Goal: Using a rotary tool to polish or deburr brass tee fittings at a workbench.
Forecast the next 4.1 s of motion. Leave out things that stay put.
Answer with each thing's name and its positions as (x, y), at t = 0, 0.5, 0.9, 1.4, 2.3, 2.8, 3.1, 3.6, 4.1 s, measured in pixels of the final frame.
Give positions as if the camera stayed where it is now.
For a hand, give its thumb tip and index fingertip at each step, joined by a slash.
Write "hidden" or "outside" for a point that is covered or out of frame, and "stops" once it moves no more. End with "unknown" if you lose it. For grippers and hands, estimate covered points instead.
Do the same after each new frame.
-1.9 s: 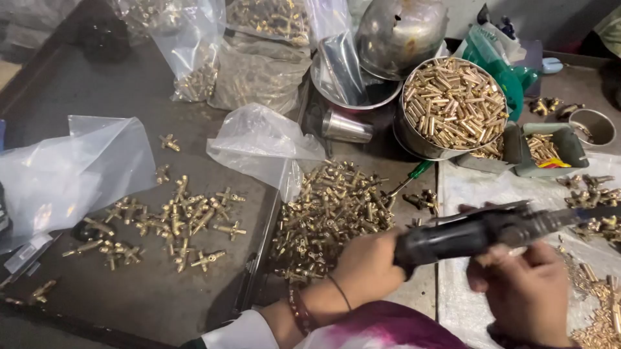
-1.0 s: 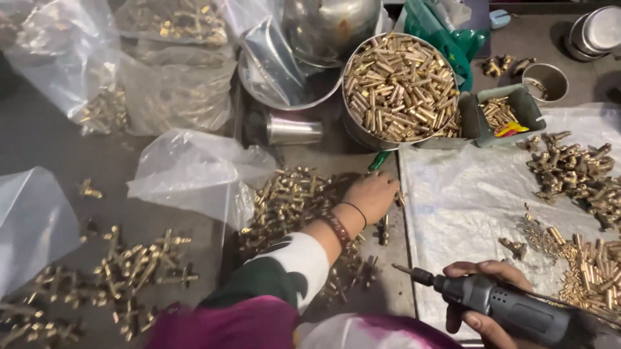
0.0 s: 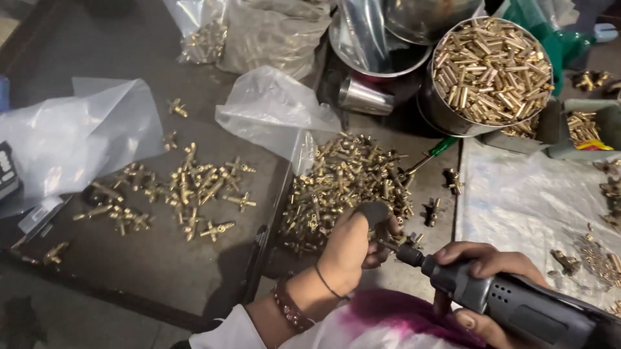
black and grey rotary tool: (519, 305) (485, 289) (441, 280) (429, 324) (499, 318) (475, 344) outside outside outside
brass tee fitting: (382, 236) (382, 221) (378, 217) (375, 245) (372, 231) (369, 237) (357, 247) (351, 263) (348, 254)
left hand: (377, 206)/(390, 221) (376, 197)/(392, 211) (380, 202)/(393, 216) (384, 224)/(393, 242) (374, 205)/(391, 222) (372, 210)/(396, 220) (359, 223)/(385, 227) (354, 239)/(378, 245) (354, 215)/(378, 231)
right hand: (456, 309)/(475, 271) (461, 294)/(451, 268) (451, 309)/(417, 285) outside/(418, 345) (437, 320)/(464, 282) (459, 336)/(449, 317) outside/(436, 330) outside outside/(448, 345)

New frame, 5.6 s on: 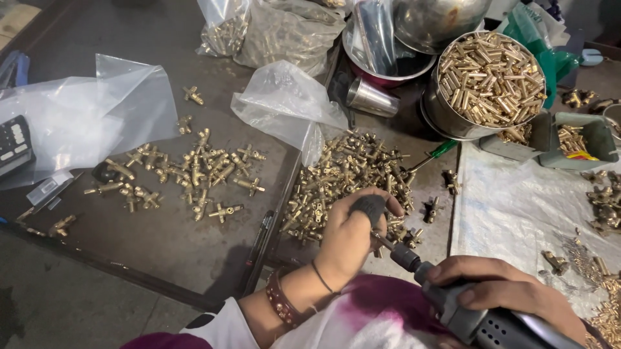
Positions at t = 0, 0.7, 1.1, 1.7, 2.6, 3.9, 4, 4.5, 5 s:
black and grey rotary tool: (500, 328) (504, 328) (489, 265) (523, 288) (480, 330) (467, 280) (466, 275) (522, 299) (508, 315)
brass tee fitting: (374, 233) (376, 230) (372, 223) (367, 212) (375, 230) (439, 263) (425, 256) (369, 226) (375, 226)
left hand: (373, 209)/(397, 213) (372, 208)/(393, 208) (475, 295)/(481, 236) (379, 195)/(399, 207) (380, 202)/(398, 215) (466, 304)/(472, 256) (455, 300)/(448, 259) (374, 198)/(398, 204) (381, 194)/(385, 221)
right hand: (441, 329)/(465, 292) (433, 320)/(463, 285) (420, 287)/(409, 262) (454, 284)/(479, 244) (450, 328)/(462, 295) (418, 312)/(423, 278) (422, 293)/(425, 260) (453, 297)/(471, 257) (436, 308)/(465, 274)

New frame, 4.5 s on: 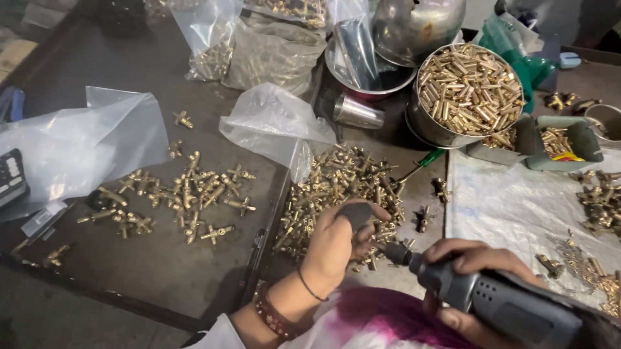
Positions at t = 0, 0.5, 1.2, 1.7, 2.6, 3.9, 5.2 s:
black and grey rotary tool: (505, 302) (492, 319) (476, 330) (483, 325) (459, 338) (476, 341) (423, 319)
left hand: (360, 210)/(384, 214) (366, 205)/(372, 231) (364, 210)/(383, 227) (372, 226)/(390, 231) (367, 218)/(386, 227) (370, 209)/(391, 232) (377, 224)/(390, 246)
right hand: (440, 304)/(453, 262) (424, 316)/(449, 280) (419, 332)/(443, 297) (418, 324)/(441, 289) (437, 336)/(439, 302) (460, 343)/(446, 317) outside/(412, 333)

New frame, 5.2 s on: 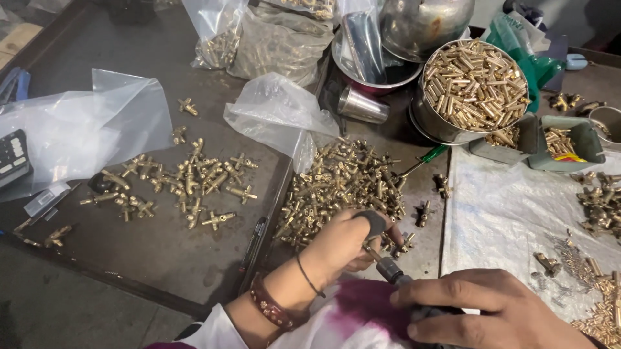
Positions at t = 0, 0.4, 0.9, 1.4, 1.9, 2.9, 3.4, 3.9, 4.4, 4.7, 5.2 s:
black and grey rotary tool: (432, 315) (456, 326) (444, 277) (483, 252) (500, 286) (489, 295) (473, 267) (445, 288) (470, 282) (467, 264) (481, 269)
brass tee fitting: (367, 243) (352, 242) hidden hidden hidden hidden hidden hidden hidden hidden hidden
brass tee fitting: hidden hidden hidden (374, 208) (367, 223) (377, 234) (362, 229) hidden hidden hidden hidden
brass tee fitting: hidden hidden hidden hidden hidden hidden hidden hidden (328, 184) (345, 232) (346, 231)
left hand: (385, 219)/(397, 242) (349, 226)/(364, 233) (359, 194)/(365, 173) (381, 189)/(382, 202) (375, 201)/(384, 222) (377, 213)/(394, 227) (359, 220)/(374, 220) (344, 212)/(351, 195) (336, 200)/(346, 178) (351, 203)/(366, 223) (344, 198)/(369, 223)
right hand: outside/(421, 328) (450, 342)/(428, 312) (441, 285)/(425, 265) (439, 258)/(450, 226) (443, 297)/(461, 255) (487, 294)/(462, 276) (429, 282)/(439, 246) (415, 287)/(409, 265) (418, 289)/(428, 254) (423, 279)/(435, 229) (443, 285)/(445, 237)

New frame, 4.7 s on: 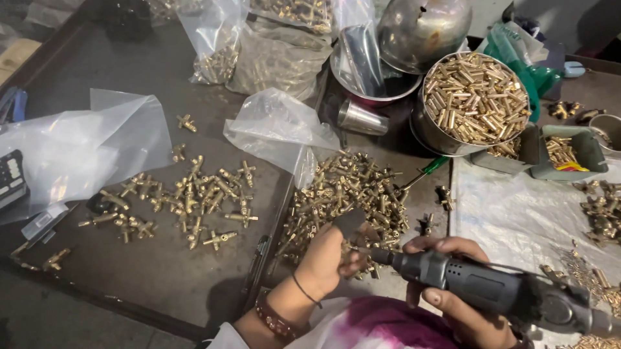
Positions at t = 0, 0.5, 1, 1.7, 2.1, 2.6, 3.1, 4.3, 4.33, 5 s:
black and grey rotary tool: (475, 282) (491, 288) (496, 283) (450, 305) (463, 293) (472, 301) (455, 327) (449, 312) (448, 311) (481, 293)
brass tee fitting: (349, 246) (350, 246) (358, 256) hidden hidden hidden hidden hidden hidden hidden
left hand: (354, 217)/(370, 236) (348, 212)/(373, 238) (359, 235)/(377, 240) (318, 202)/(326, 183) (329, 179)/(331, 169) (344, 221)/(354, 233) (349, 223)/(361, 240) (284, 187)/(280, 177) (291, 190)/(290, 178) (352, 198)/(357, 209)
right hand: (430, 298)/(442, 246) (451, 305)/(452, 254) (458, 300)/(453, 253) (403, 317)/(412, 281) (414, 302)/(423, 268) (419, 309)/(432, 268) (403, 323)/(424, 291) (396, 318)/(411, 282) (397, 319)/(411, 283) (428, 297)/(440, 261)

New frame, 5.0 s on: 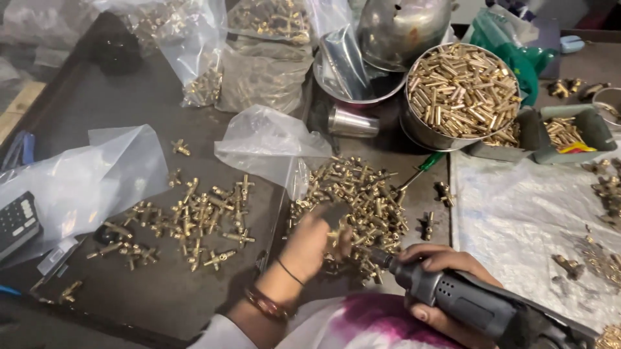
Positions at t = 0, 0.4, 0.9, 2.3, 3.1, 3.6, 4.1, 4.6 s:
black and grey rotary tool: (466, 301) (462, 304) (468, 311) (445, 311) (459, 303) (470, 268) (461, 254) (460, 255)
brass tee fitting: (337, 238) (346, 250) (343, 252) hidden hidden hidden hidden hidden
brass tee fitting: hidden hidden hidden (303, 202) (330, 249) (326, 251) (332, 255) (331, 257)
left hand: (338, 208)/(345, 219) (345, 225)/(355, 238) (338, 235)/(354, 241) (292, 221)/(308, 199) (329, 221)/(344, 244) (317, 221)/(343, 234) (324, 233)/(344, 232) (322, 230)/(345, 232)
right hand: (414, 307)/(422, 269) (411, 311)/(418, 271) (412, 326)/(422, 279) (395, 324)/(401, 285) (411, 318)/(415, 268) (433, 281)/(427, 239) (440, 257)/(426, 232) (437, 257)/(423, 232)

